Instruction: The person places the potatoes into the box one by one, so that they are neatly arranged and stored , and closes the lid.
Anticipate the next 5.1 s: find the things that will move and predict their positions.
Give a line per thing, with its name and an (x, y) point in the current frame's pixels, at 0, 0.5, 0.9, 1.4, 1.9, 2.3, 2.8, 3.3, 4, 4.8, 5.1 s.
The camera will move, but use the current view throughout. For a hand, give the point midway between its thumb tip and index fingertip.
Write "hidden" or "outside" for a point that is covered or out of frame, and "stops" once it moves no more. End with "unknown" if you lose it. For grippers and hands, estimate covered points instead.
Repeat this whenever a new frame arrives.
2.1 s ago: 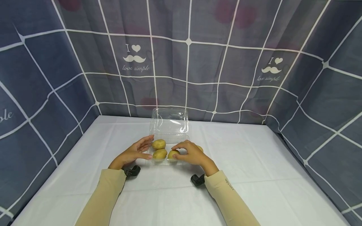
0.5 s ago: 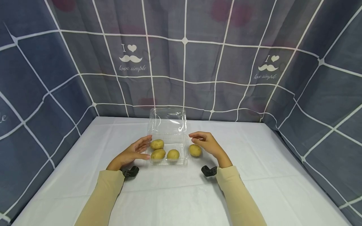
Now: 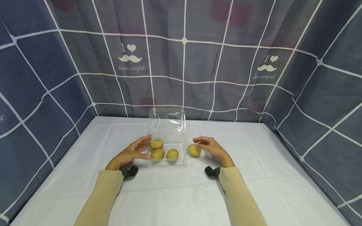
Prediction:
oval yellow potato: (194, 150) (194, 150) (195, 150) (197, 145) (196, 140) (191, 139) (185, 139) (180, 138) (174, 139) (173, 143) (173, 144)
right hand: (194, 144) (194, 151) (194, 151) (196, 146) (195, 141) (190, 139) (185, 140) (179, 139) (173, 139) (172, 143) (172, 143)

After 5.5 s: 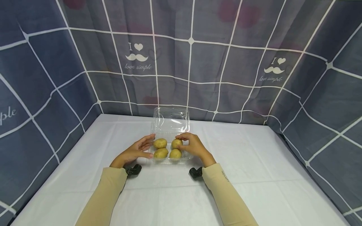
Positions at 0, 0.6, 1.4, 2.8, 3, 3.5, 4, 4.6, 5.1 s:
clear plastic clamshell box: (171, 139) (171, 139) (171, 139) (171, 139) (171, 139) (171, 139) (171, 142) (171, 145) (170, 147)
right hand: (175, 143) (180, 139) (192, 134) stops

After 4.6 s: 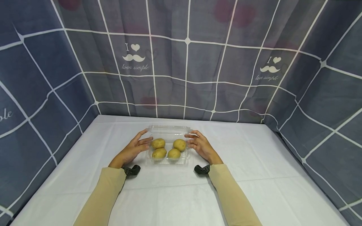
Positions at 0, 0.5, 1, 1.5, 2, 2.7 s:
right hand: (189, 137) (188, 136) (187, 141) (185, 143) stops

